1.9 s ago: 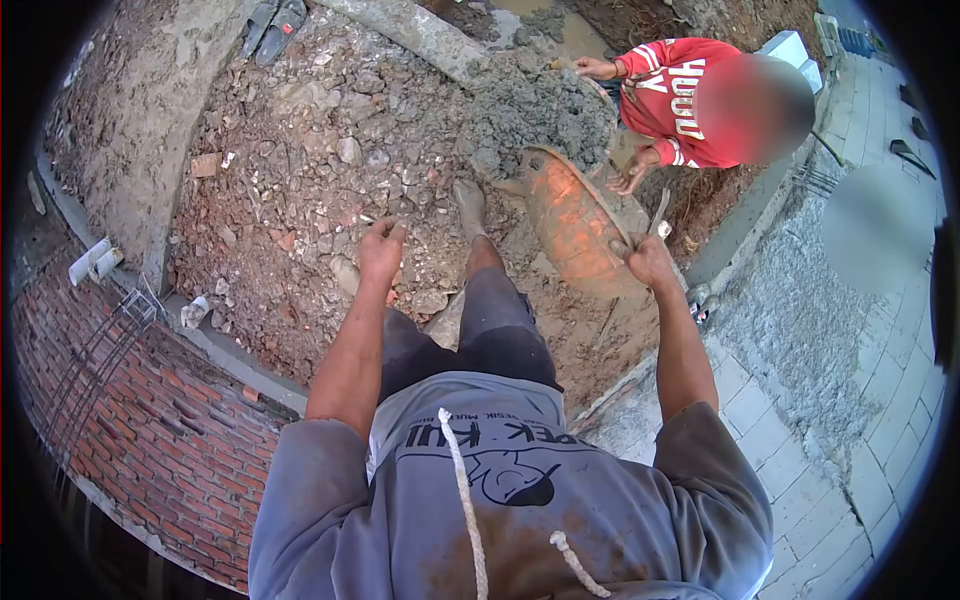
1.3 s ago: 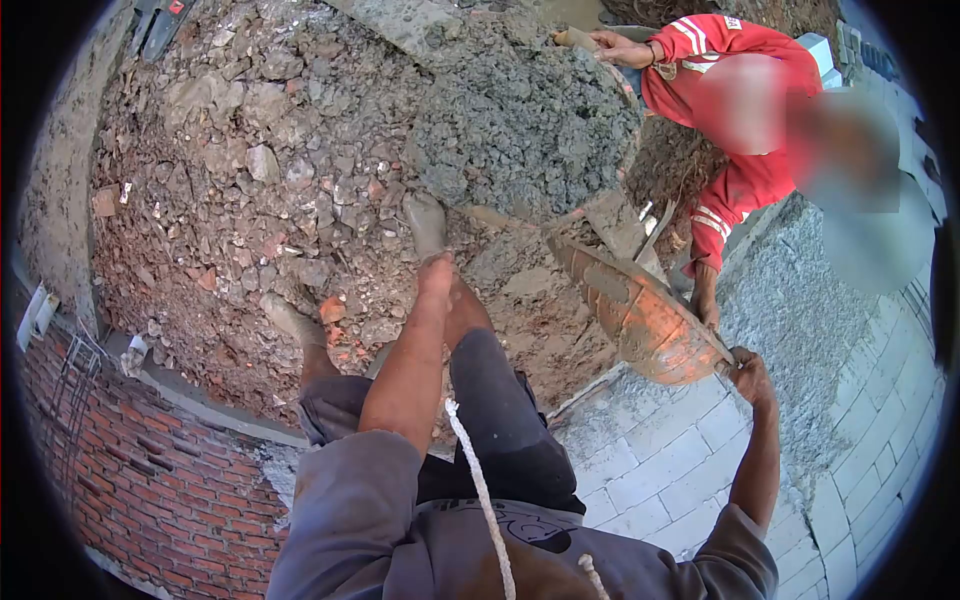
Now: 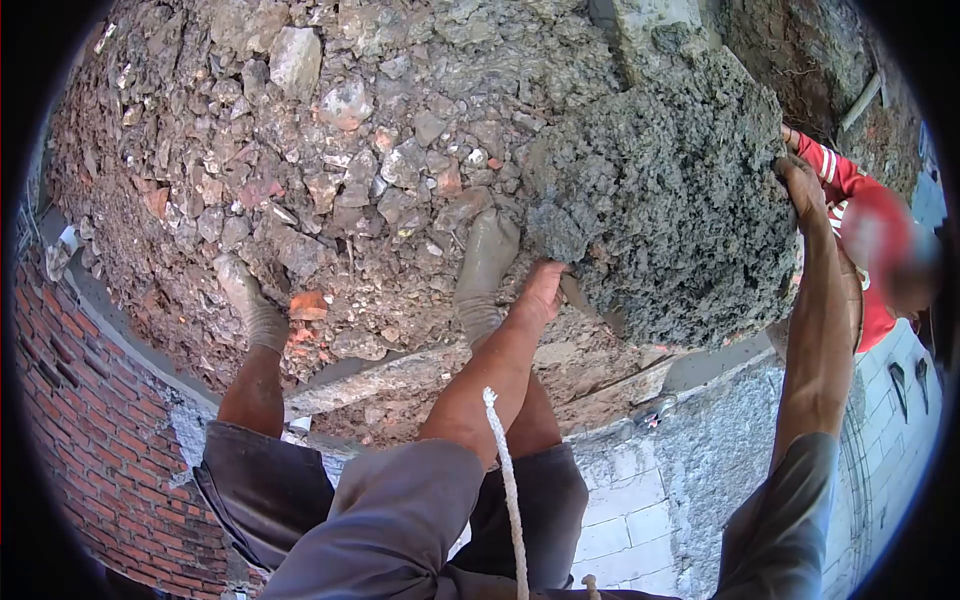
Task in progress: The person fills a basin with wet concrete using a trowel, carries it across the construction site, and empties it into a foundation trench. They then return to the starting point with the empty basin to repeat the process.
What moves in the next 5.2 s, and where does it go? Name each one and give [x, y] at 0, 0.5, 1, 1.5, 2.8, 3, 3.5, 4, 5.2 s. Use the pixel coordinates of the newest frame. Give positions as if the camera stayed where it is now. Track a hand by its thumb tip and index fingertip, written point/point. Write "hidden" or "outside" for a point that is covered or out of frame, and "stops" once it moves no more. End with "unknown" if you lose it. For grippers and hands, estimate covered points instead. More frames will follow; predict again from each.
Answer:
muddy orange plastic scoop basin: [669, 202] [543, 221] [297, 232] [308, 215] [145, 312] [136, 327] [86, 340] hidden hidden
left hand: [567, 261]/[567, 259] [460, 286]/[468, 282] [300, 310]/[314, 296] [317, 304]/[340, 297] [153, 366]/[166, 364] [156, 357]/[166, 350] [104, 357]/[114, 356] [50, 323]/[62, 320] [48, 301]/[51, 292]
right hand: [780, 162]/[771, 160] [682, 160]/[693, 158] [292, 66]/[331, 33] [301, 93]/[344, 59] [129, 203]/[139, 193] [105, 247]/[114, 239] [59, 230]/[69, 217] unknown

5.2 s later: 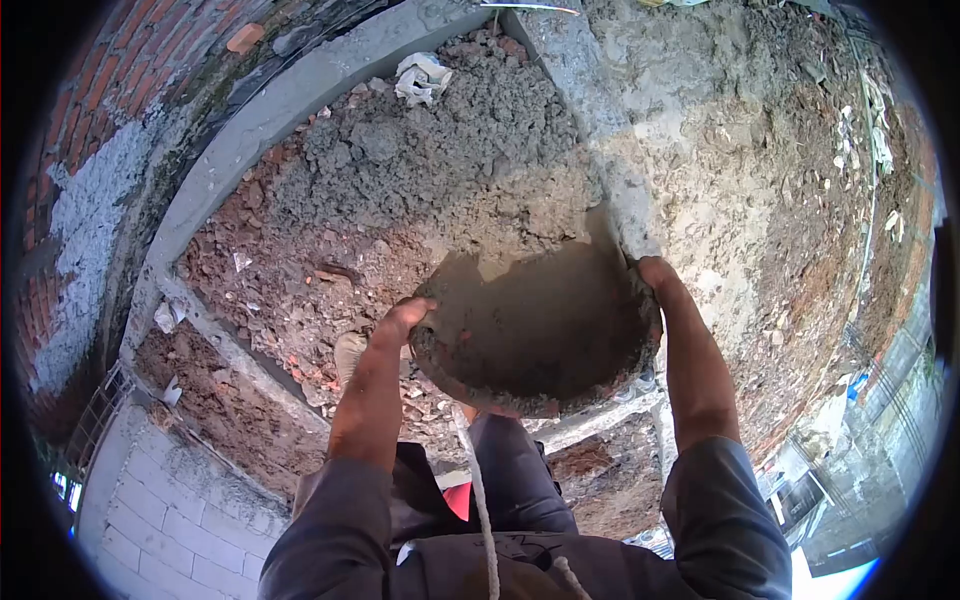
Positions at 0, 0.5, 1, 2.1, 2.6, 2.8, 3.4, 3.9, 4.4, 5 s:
muddy orange plastic scoop basin: [534, 318] [441, 344] [257, 331] [253, 398] [225, 368] [232, 373] [231, 412] [193, 374] [203, 435] [192, 432]
left hand: [435, 300]/[440, 311] [305, 356]/[318, 360] [242, 386]/[252, 388] [246, 424]/[247, 426] [235, 416]/[244, 416] [236, 417]/[248, 417] [226, 443]/[233, 441] [185, 419]/[192, 411] [190, 468]/[196, 463] [185, 474]/[193, 479]
right hand: [638, 264]/[637, 269] [591, 237]/[571, 240] [748, 306]/[734, 281] [756, 355]/[751, 338] [736, 184]/[727, 147] [601, 123]/[609, 87] [660, 318]/[657, 312] [578, 113]/[580, 109] [632, 267]/[628, 265] [615, 326]/[602, 318]

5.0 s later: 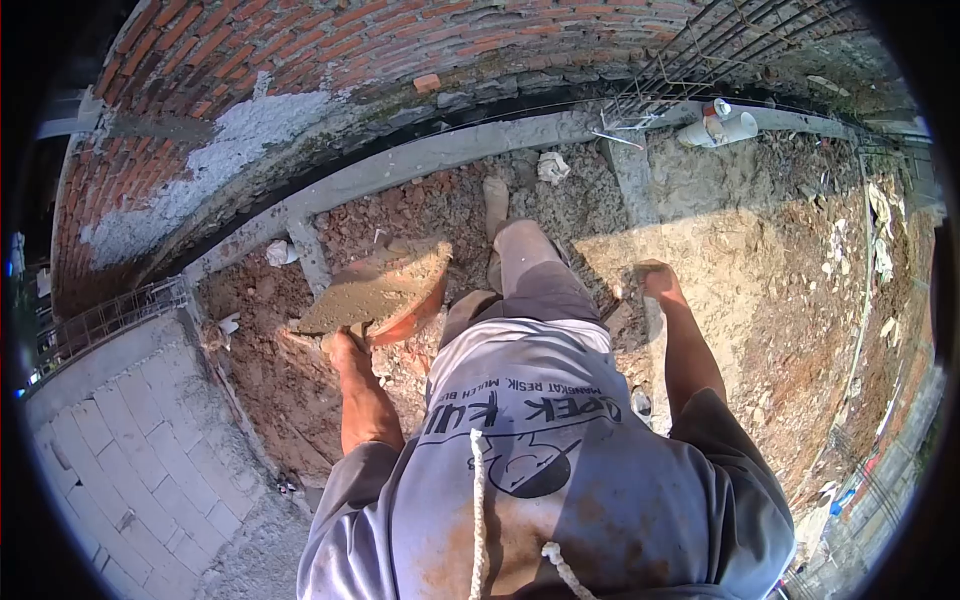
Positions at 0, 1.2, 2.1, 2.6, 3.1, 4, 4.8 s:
muddy orange plastic scoop basin: [378, 295] [383, 295] [379, 274] [384, 272] [383, 261] [391, 255] [403, 252]
left hand: [345, 324]/[345, 333] [354, 311]/[357, 316] [356, 289]/[354, 292] [353, 287]/[354, 292] [352, 288]/[353, 292] [361, 279]/[357, 281] [365, 262]/[367, 266]
right hand: [640, 271]/[635, 271] [678, 281]/[673, 280] [670, 241]/[667, 237] [660, 277]/[658, 276] [652, 303]/[653, 298] [679, 288]/[676, 284] [671, 301]/[671, 301]

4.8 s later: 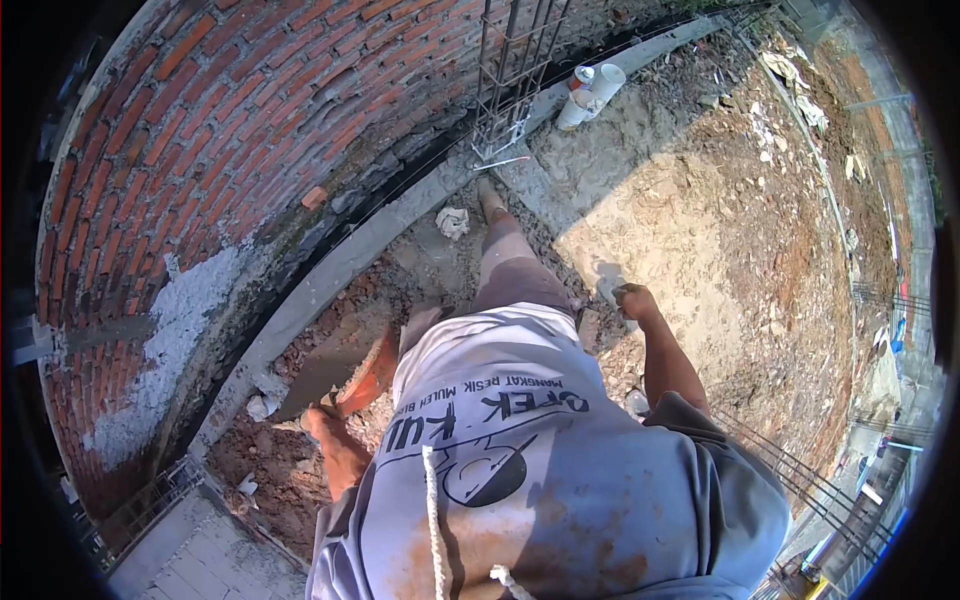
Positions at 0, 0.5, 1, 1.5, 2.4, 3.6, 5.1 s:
muddy orange plastic scoop basin: [342, 375] [341, 383] [340, 373] [335, 355] [346, 361] [326, 373] [325, 420]
left hand: [313, 399]/[318, 401] [315, 405]/[315, 412] [316, 404]/[315, 406] [304, 383]/[308, 389] [313, 385]/[307, 393] [307, 404]/[301, 399] [313, 453]/[302, 453]
right hand: [615, 292]/[616, 293] [655, 296]/[655, 297] [646, 292]/[644, 290] [643, 263]/[640, 261] [659, 325]/[658, 322] [634, 355]/[636, 350] [574, 304]/[578, 299]

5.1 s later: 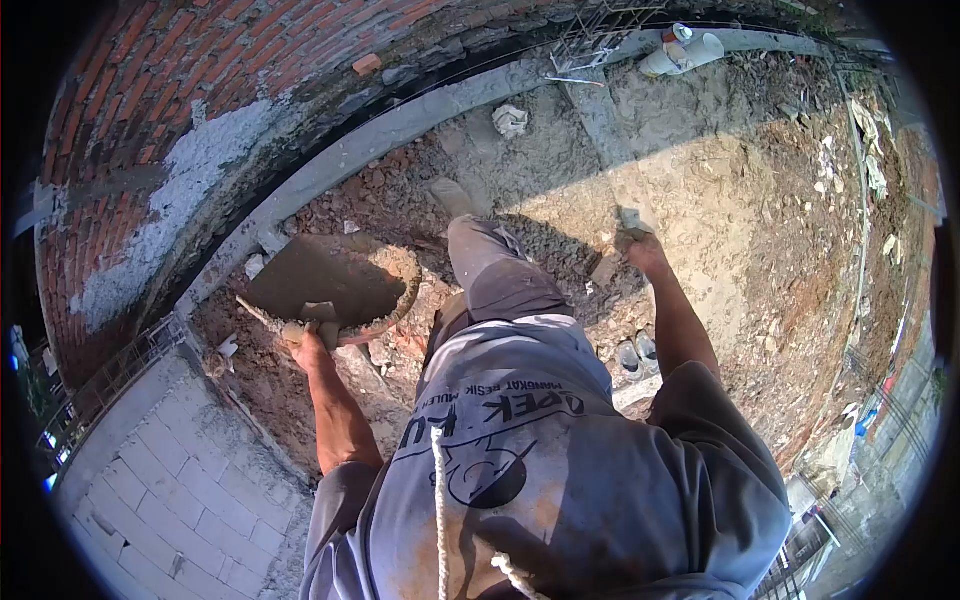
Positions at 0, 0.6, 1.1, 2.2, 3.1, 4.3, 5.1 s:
muddy orange plastic scoop basin: [333, 288] [367, 245] [374, 248] [366, 254] [368, 253] [371, 236] [393, 220]
left hand: [312, 321]/[301, 320] [338, 273]/[325, 271] [350, 277]/[337, 275] [350, 278]/[346, 277] [355, 273]/[352, 274] [354, 259]/[343, 256] [363, 240]/[351, 237]
right hand: [621, 238]/[624, 235] [662, 277]/[663, 274] [668, 288]/[669, 289] [676, 261]/[679, 258] [690, 264]/[685, 262] [670, 284]/[669, 284] [698, 234]/[694, 233]

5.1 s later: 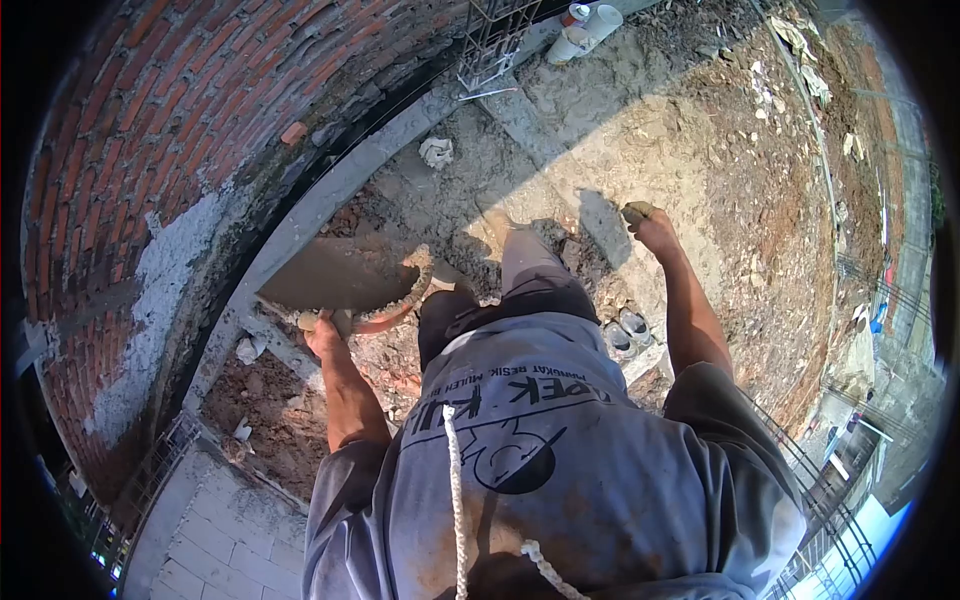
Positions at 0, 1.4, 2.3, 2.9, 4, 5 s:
muddy orange plastic scoop basin: [348, 283] [331, 309] [348, 330] [391, 378] [382, 499] [425, 536]
left hand: [327, 309]/[317, 309] [314, 338]/[307, 336] [351, 369]/[347, 377] [405, 413]/[417, 419] [393, 510]/[403, 500] [456, 545]/[450, 536]
right hand: [625, 213]/[623, 212] [613, 256]/[612, 256] [593, 135]/[591, 137] [500, 86]/[502, 87] [288, 460]/[292, 448] [364, 533]/[365, 528]

